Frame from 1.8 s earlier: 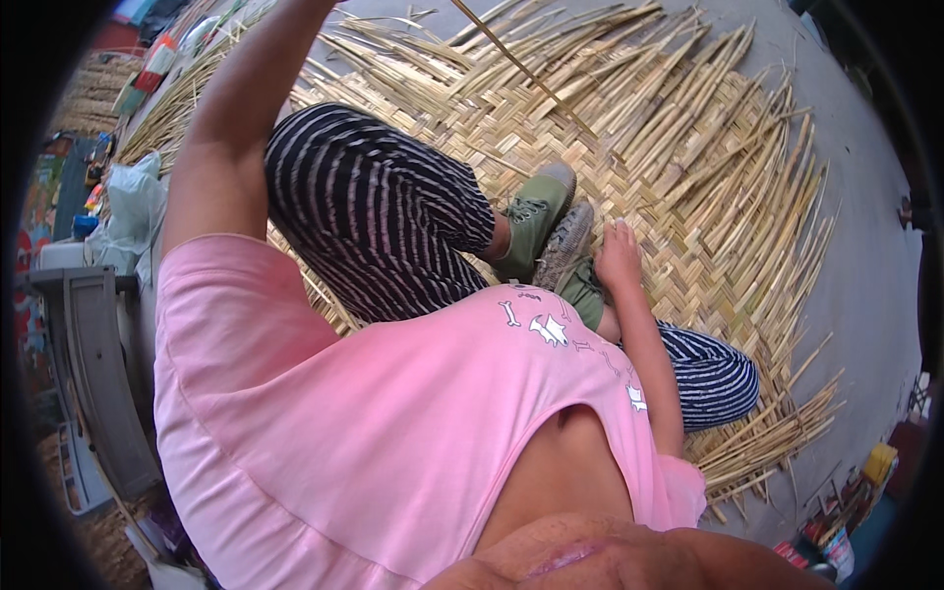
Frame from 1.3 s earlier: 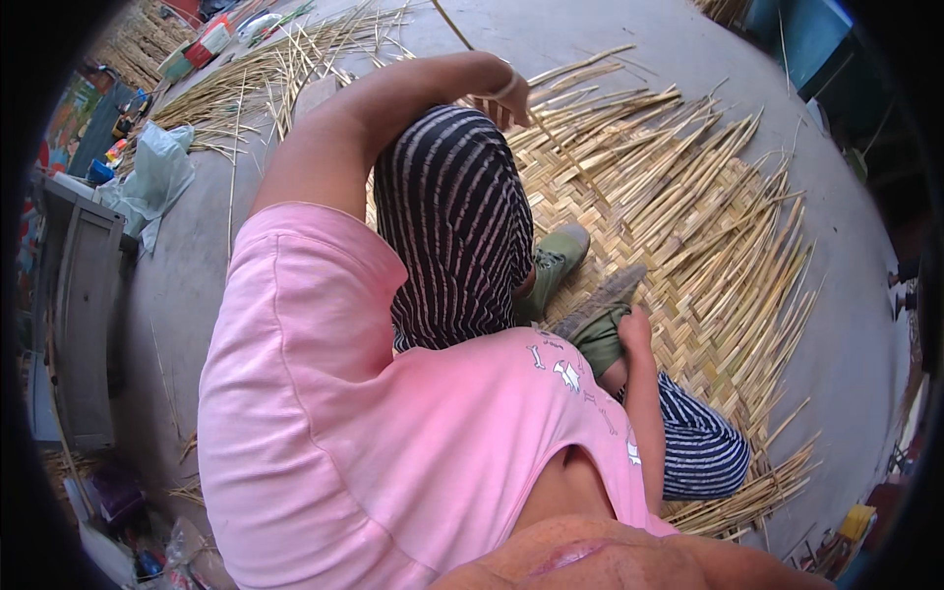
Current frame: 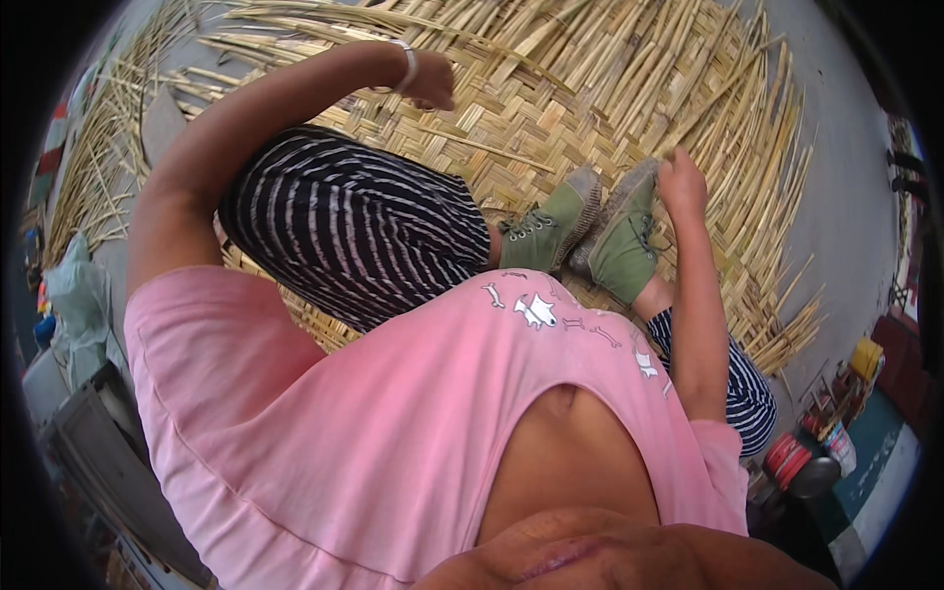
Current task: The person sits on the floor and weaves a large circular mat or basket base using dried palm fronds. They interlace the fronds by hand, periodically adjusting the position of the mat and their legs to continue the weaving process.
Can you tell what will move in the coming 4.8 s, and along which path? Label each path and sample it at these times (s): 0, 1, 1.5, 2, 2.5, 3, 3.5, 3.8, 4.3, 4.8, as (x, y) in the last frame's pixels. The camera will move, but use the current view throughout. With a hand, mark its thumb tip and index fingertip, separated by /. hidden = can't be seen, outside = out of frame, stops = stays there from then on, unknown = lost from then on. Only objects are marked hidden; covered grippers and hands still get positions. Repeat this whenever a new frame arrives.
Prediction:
left hand: (445, 107)/(427, 106) (538, 27)/(546, 24) (533, 47)/(521, 41) (546, 38)/(545, 49) (570, 56)/(571, 47) (569, 27)/(572, 33) (577, 35)/(582, 56) (590, 46)/(594, 50) (585, 43)/(597, 52) (592, 58)/(595, 69)
right hand: (658, 160)/(662, 154) (550, 88)/(558, 87) (551, 75)/(560, 82) (575, 84)/(574, 93) (567, 81)/(570, 90) (572, 83)/(571, 88) (576, 87)/(575, 93) (564, 87)/(569, 83) (578, 86)/(577, 89) (577, 91)/(572, 92)

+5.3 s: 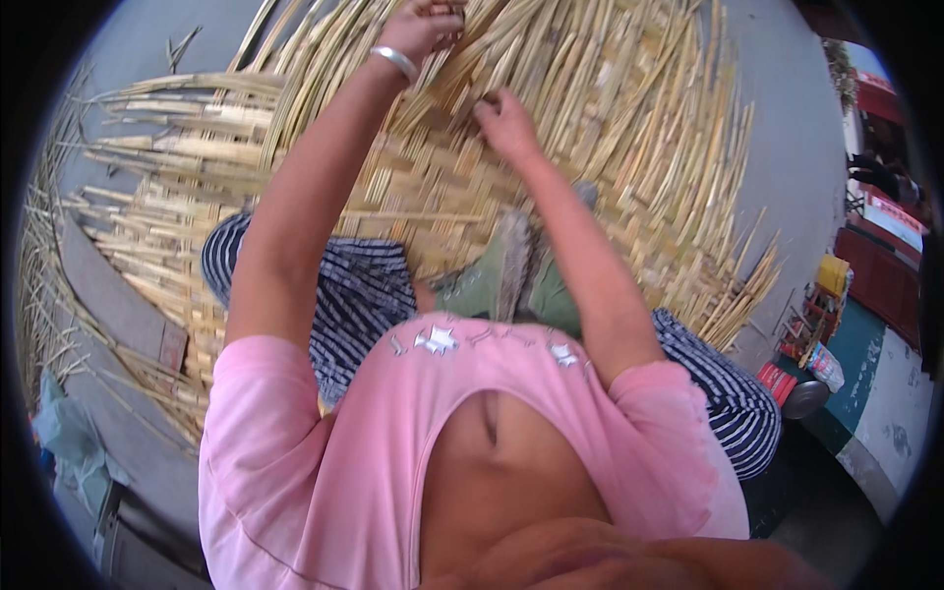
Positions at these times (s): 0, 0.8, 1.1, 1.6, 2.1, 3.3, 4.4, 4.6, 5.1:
left hand: (453, 21)/(456, 8) (387, 37)/(383, 27) (368, 51)/(365, 46) (376, 53)/(373, 45) (402, 49)/(402, 52) (444, 46)/(448, 54) (432, 49)/(428, 49) (428, 55)/(423, 54) (404, 78)/(397, 77)
right hand: (472, 106)/(479, 104) (477, 106)/(483, 97) (480, 103)/(483, 96) (475, 109)/(485, 103) (477, 111)/(486, 109) (478, 113)/(490, 108) (529, 90)/(532, 90) (532, 94)/(532, 92) (498, 121)/(485, 107)

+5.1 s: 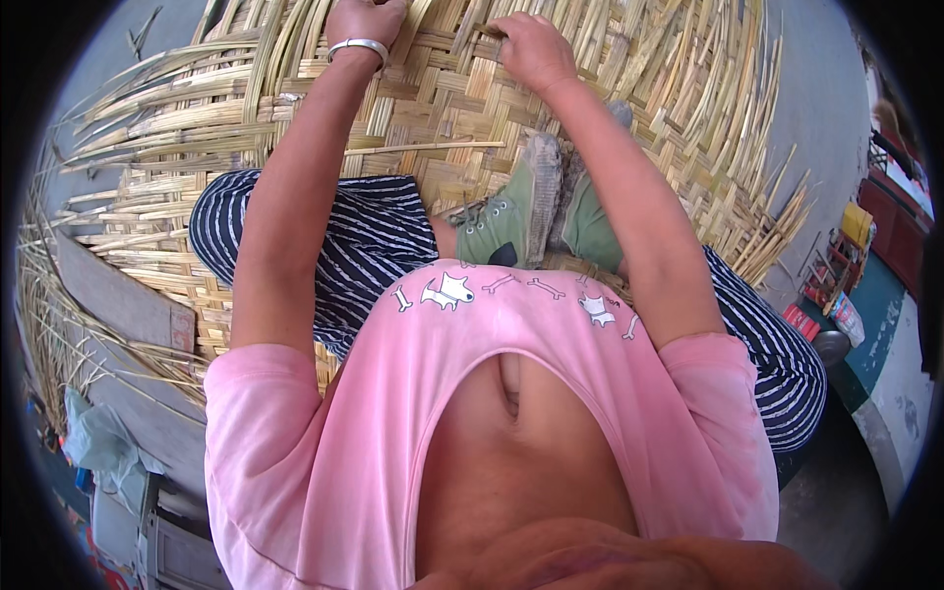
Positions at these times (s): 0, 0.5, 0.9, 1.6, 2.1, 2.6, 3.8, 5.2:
long dried palm strip: hidden (429, 39) (434, 41) outside hidden hidden hidden (339, 51)
left hand: (396, 3)/(389, 4) (391, 20)/(389, 22) (379, 10)/(383, 10) outside outside outside outside (295, 37)/(275, 14)
right hand: (510, 40)/(493, 26) (504, 55)/(485, 41) (503, 54)/(485, 37) (378, 12)/(389, 11) outside/(422, 1) outside (388, 11)/outside (395, 84)/(379, 55)

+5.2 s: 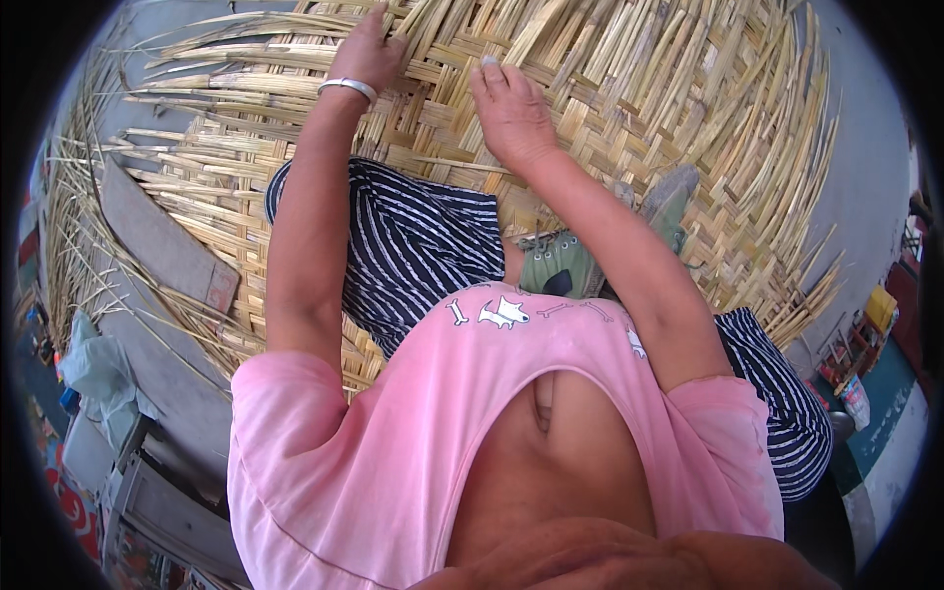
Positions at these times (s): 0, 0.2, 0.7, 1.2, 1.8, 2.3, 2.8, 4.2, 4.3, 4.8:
long dried palm strip: hidden hidden hidden hidden hidden hidden (692, 379) (875, 316) (880, 283) (798, 217)
left hand: (399, 35)/(380, 6) (417, 50)/(395, 14) (503, 54)/(475, 17) (523, 14)/(505, 4) outside (484, 30)/(474, 13) (472, 60)/(464, 48) (921, 284)/(924, 265) unknown
right hand: (488, 104)/(478, 72) (491, 133)/(478, 105) (556, 82)/(556, 56) (758, 206)/(756, 182) (725, 340)/(728, 334) (669, 400)/(670, 403) (672, 378)/(674, 382) (799, 391)/(804, 378) (788, 382)/(792, 372) (843, 409)/(848, 400)

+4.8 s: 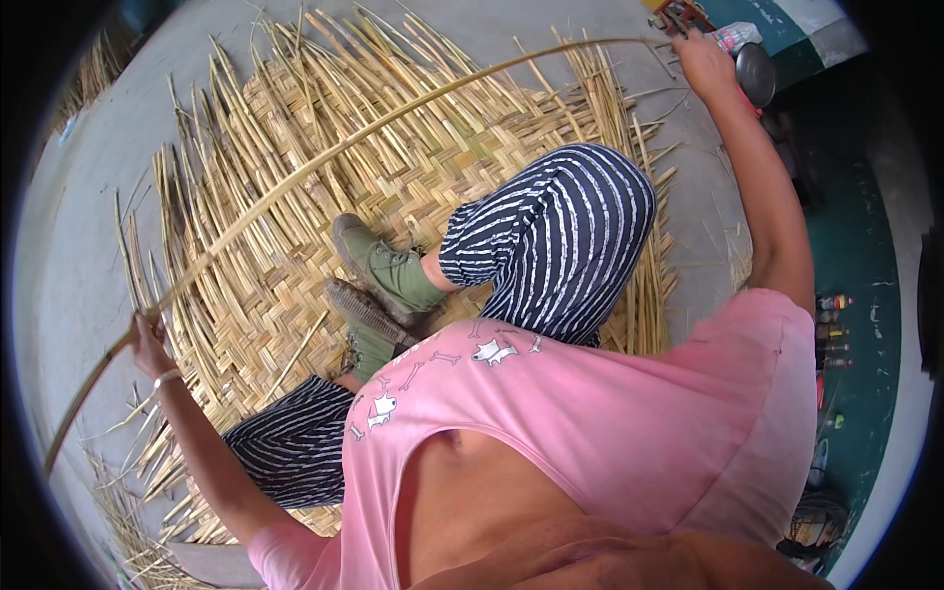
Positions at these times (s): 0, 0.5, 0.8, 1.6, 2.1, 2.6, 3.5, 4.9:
long dried palm strip: (336, 149) (349, 207) (333, 204) (285, 235) (433, 164) (407, 171) (355, 186) (272, 181)
left hand: (140, 314)/(139, 307) (208, 290)/(210, 284) (220, 296)/(227, 283) (220, 279)/(228, 268) (280, 212)/(274, 216) (283, 189)/(283, 201) (247, 189)/(274, 186) (196, 207)/(200, 204)
right hand: (685, 50)/(678, 42) (462, 173)/(460, 169) (441, 265)/(445, 258) (353, 200)/(362, 199) (401, 136)/(400, 140) (332, 174)/(328, 164) (312, 187)/(306, 190) (333, 181)/(331, 184)

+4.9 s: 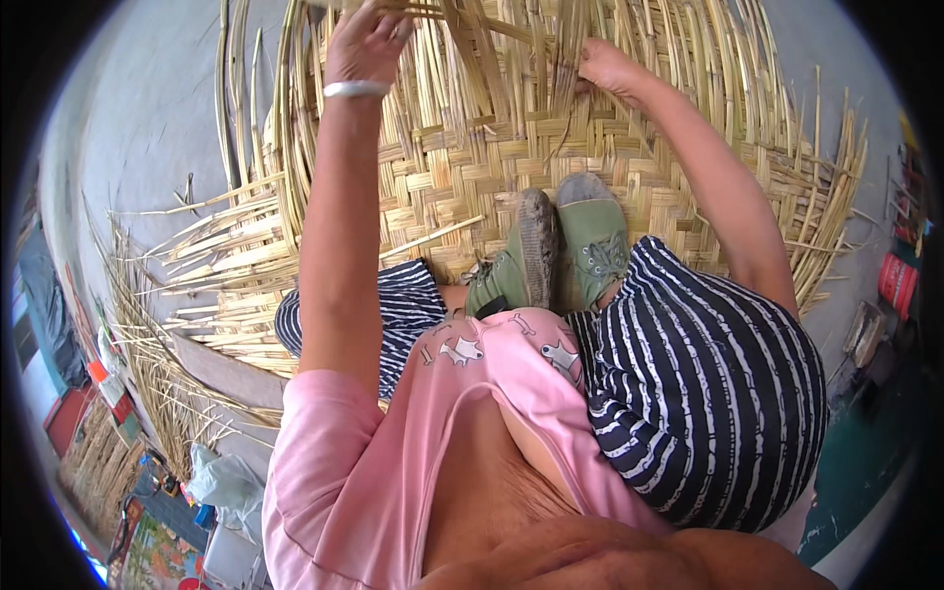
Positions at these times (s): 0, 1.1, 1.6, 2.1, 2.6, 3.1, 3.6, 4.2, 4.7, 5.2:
long dried palm strip: (499, 27) (359, 103) (381, 97) (516, 90) (520, 107) (412, 122) (425, 91) (583, 107) (591, 105) (592, 106)
left hand: (363, 7)/(371, 4) (468, 87)/(461, 83) (471, 88)/(458, 82) (460, 96)/(442, 98) (464, 109)/(444, 111) (357, 141)/(342, 140) (381, 102)/(377, 104) (370, 65)/(378, 68) (409, 55)/(425, 64) (430, 47)/(426, 56)
right hand: (567, 65)/(559, 63) (599, 73)/(610, 75) (596, 74)/(605, 73) (573, 86)/(593, 91) (578, 101)/(596, 102) (468, 112)/(460, 97) (451, 106)/(465, 97) (462, 95)/(481, 91) stops

